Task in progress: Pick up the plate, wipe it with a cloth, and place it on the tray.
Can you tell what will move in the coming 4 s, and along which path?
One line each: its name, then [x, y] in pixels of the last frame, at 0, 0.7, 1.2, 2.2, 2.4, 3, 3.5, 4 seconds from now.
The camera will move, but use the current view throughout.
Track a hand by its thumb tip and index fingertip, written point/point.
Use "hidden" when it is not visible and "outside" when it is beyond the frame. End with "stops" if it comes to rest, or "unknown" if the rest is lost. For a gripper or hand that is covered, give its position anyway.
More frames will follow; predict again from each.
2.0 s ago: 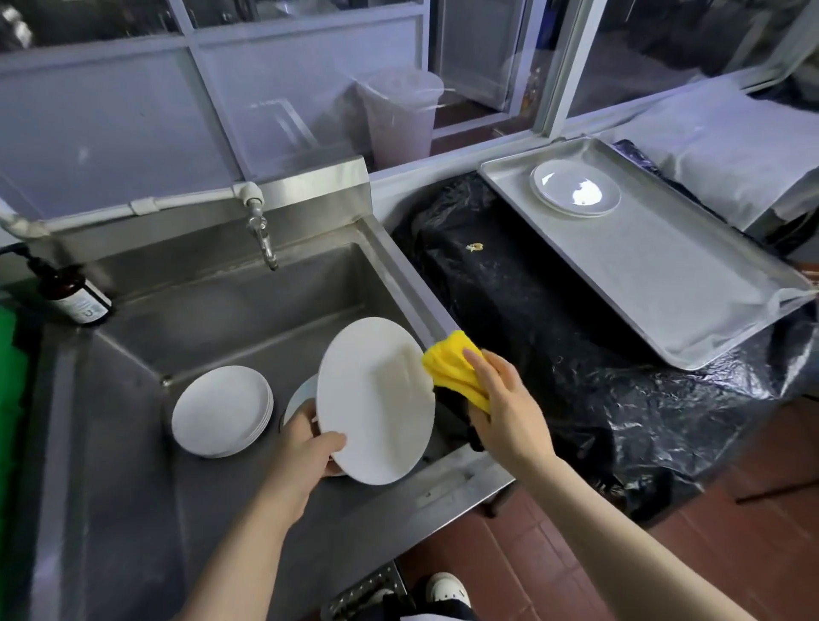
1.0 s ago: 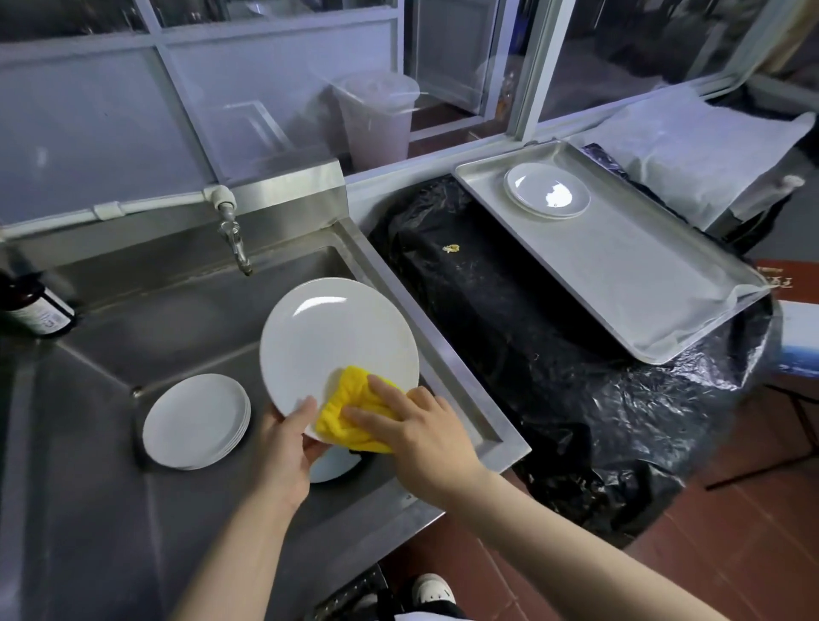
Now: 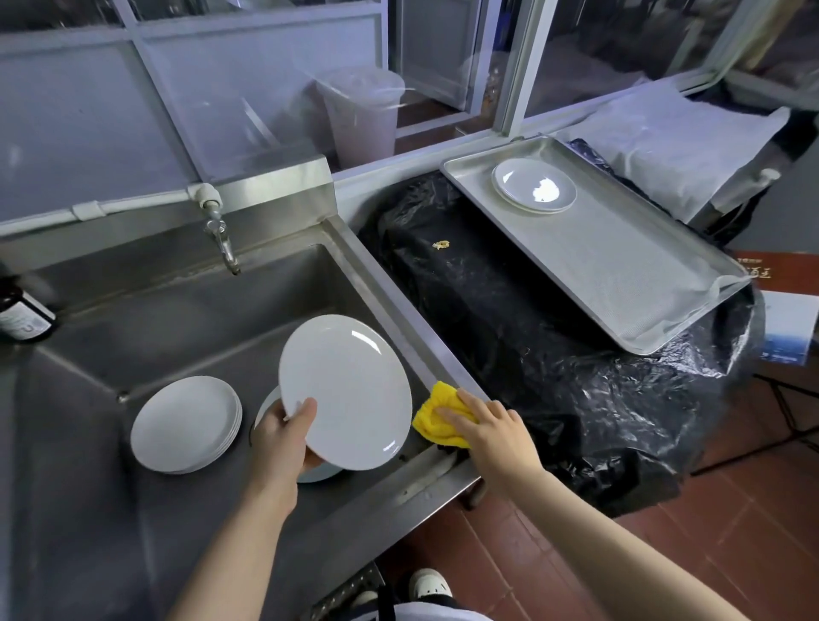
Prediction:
white round plate: [346, 392] [377, 371] [501, 251] [542, 178] [543, 180] [539, 183] stops
yellow cloth with black trim: [443, 416] [460, 430] stops
left hand: [310, 396]/[313, 395] [323, 367]/[334, 364] [389, 259]/[402, 257] [411, 227]/[411, 227] [414, 226]/[413, 227] [427, 234]/[425, 235] [397, 261]/[406, 253] [196, 438]/[214, 416]
right hand: [476, 435]/[438, 403] [435, 378]/[426, 367] [541, 272]/[536, 265] [552, 188]/[554, 193] [554, 191]/[556, 196] [555, 204]/[551, 214] [507, 226]/[495, 236] [338, 348]/[326, 369]

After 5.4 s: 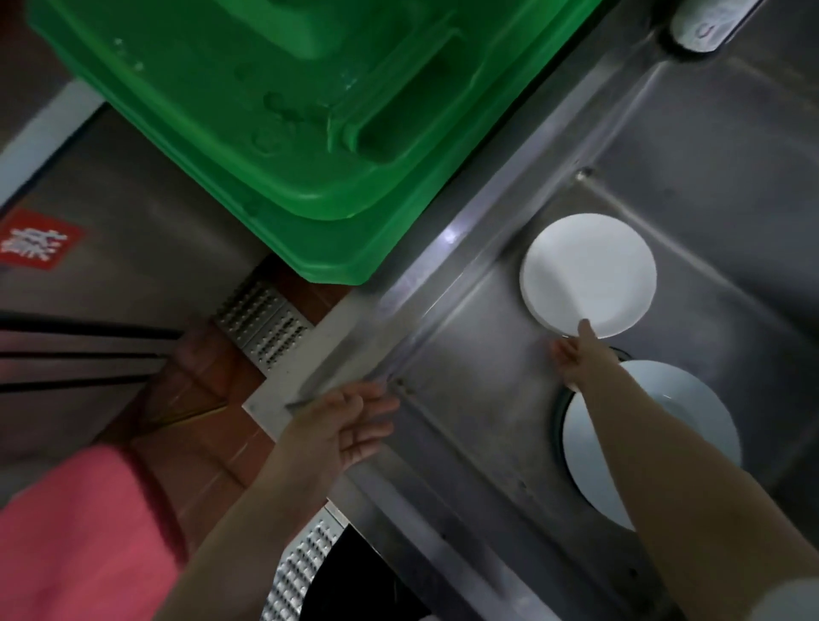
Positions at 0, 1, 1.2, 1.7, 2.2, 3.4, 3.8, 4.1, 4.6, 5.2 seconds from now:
white round plate: [589, 274] [580, 306] [581, 314] [608, 425] outside outside outside outside outside outside
left hand: [358, 399]/[381, 392] [361, 398]/[384, 391] [361, 388]/[388, 385] [355, 398]/[380, 401] [491, 580]/[518, 511] outside outside outside outside unknown
right hand: [578, 316]/[564, 334] [574, 356]/[580, 352] [587, 379]/[594, 366] [712, 563]/[707, 553] unknown

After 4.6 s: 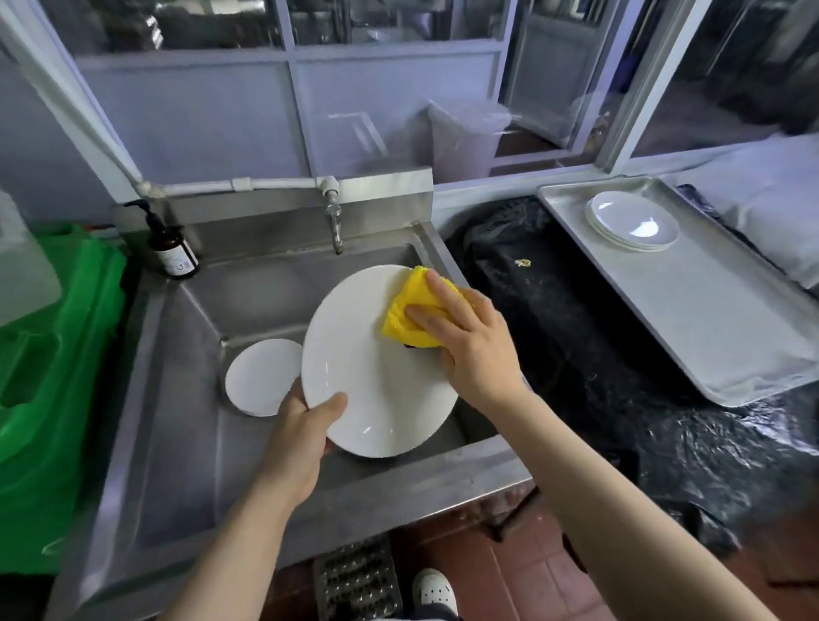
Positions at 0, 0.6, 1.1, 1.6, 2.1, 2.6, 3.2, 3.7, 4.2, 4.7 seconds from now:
white round plate: [380, 361] [279, 295] [284, 288] [280, 312] [254, 301] [252, 308] [206, 304] [109, 319] [117, 321] [140, 312]
yellow cloth with black trim: [417, 311] [302, 370] [284, 342] [327, 249] [255, 298] [256, 237] [132, 346] [178, 337] [147, 369] [228, 283]
left hand: [343, 393]/[341, 369] [252, 342]/[260, 316] [243, 327]/[267, 313] [229, 342]/[235, 319] [217, 324]/[222, 301] [238, 340]/[235, 313] [222, 383]/[211, 334] [18, 369]/[73, 327] [37, 372]/[86, 332] [108, 376]/[101, 336]
right hand: [443, 335]/[414, 313] [336, 385]/[291, 381] [310, 367]/[270, 357] [340, 277]/[316, 253] [282, 334]/[250, 312] [254, 263]/[247, 201] [188, 391]/[135, 372] [245, 345]/[187, 355] [227, 376]/[154, 381] [245, 277]/[220, 252]

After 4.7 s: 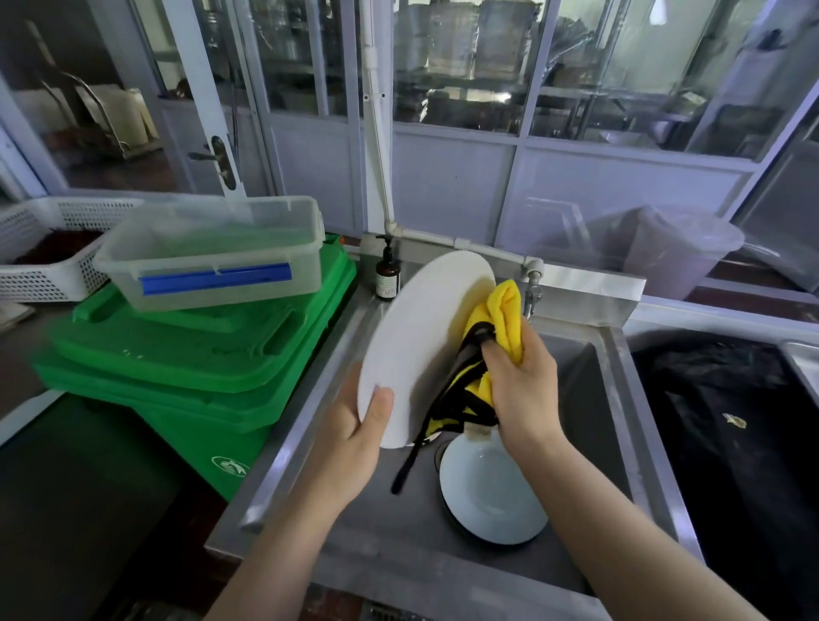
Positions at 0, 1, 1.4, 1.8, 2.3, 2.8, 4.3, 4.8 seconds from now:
white round plate: [426, 348] [433, 363] [398, 314] [386, 314] [407, 336] [430, 364] [397, 333] [432, 345]
yellow cloth with black trim: [488, 348] [536, 365] [513, 322] [428, 371] [510, 334] [465, 278] [530, 332] [556, 336]
left hand: [388, 386]/[397, 356] [362, 377]/[391, 368] [368, 355]/[375, 326] [381, 352]/[386, 323] [405, 394]/[406, 368] [421, 407]/[406, 411] [370, 378]/[371, 349] [380, 428]/[403, 380]
right hand: [488, 342]/[480, 316] [508, 342]/[492, 334] [480, 347]/[481, 305] [416, 410]/[398, 356] [488, 328]/[487, 314] [450, 323]/[431, 262] [516, 335]/[508, 303] [507, 318]/[493, 307]

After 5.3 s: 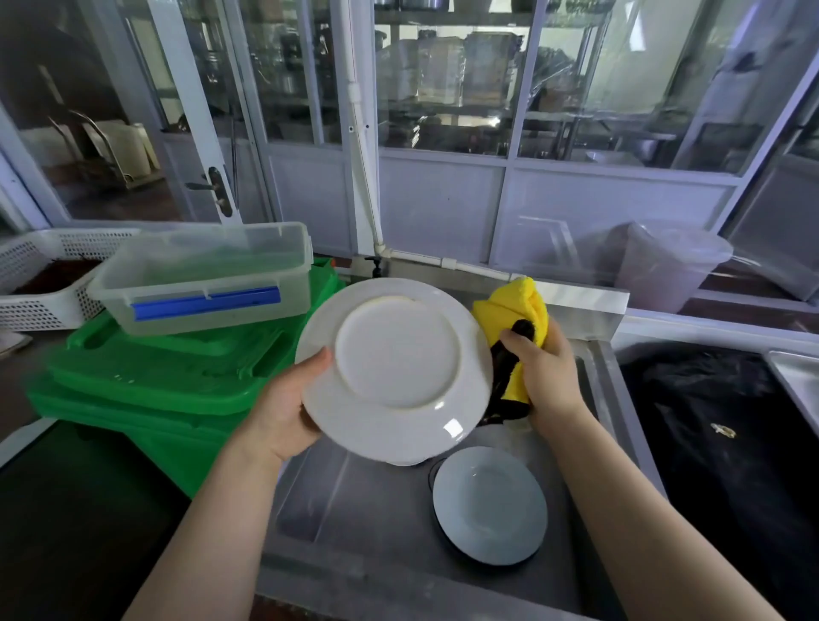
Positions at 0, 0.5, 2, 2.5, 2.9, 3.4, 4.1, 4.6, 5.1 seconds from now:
white round plate: [394, 370] [385, 315] [585, 478] [587, 470] [545, 472] [634, 493] outside outside outside
yellow cloth with black trim: [511, 335] [405, 366] outside outside stops
left hand: [341, 347]/[361, 343] [366, 341]/[395, 339] [515, 469]/[516, 453] [553, 510]/[547, 505] [516, 517]/[560, 476] [530, 440]/[555, 461] [773, 414]/[775, 408] [744, 378]/[760, 385] [723, 384]/[733, 387]
right hand: [500, 335]/[504, 312] [427, 401]/[403, 355] [625, 614]/[635, 571] [566, 458]/[558, 453] [543, 500]/[528, 461] [682, 557]/[644, 492] outside outside outside

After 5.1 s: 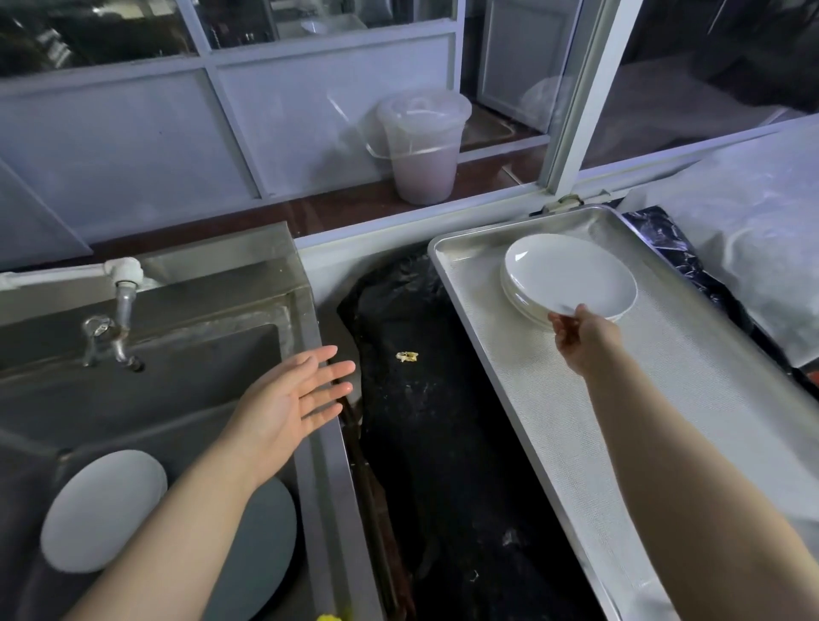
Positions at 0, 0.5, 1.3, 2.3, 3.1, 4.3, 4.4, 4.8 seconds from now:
white round plate: [571, 278] [573, 278] [545, 294] hidden hidden hidden hidden hidden
white round plate: [104, 510] [104, 510] [104, 510] [104, 510] [104, 510] [65, 521] [33, 537] outside
left hand: [315, 357]/[336, 348] [325, 369]/[347, 357] [242, 432]/[266, 418] outside outside outside outside outside
right hand: [576, 309]/[567, 312] [572, 306]/[568, 323] [424, 371]/[408, 397] [96, 611]/[107, 611] [117, 541]/[135, 543] [102, 540]/[100, 521] [80, 541]/[66, 525] outside

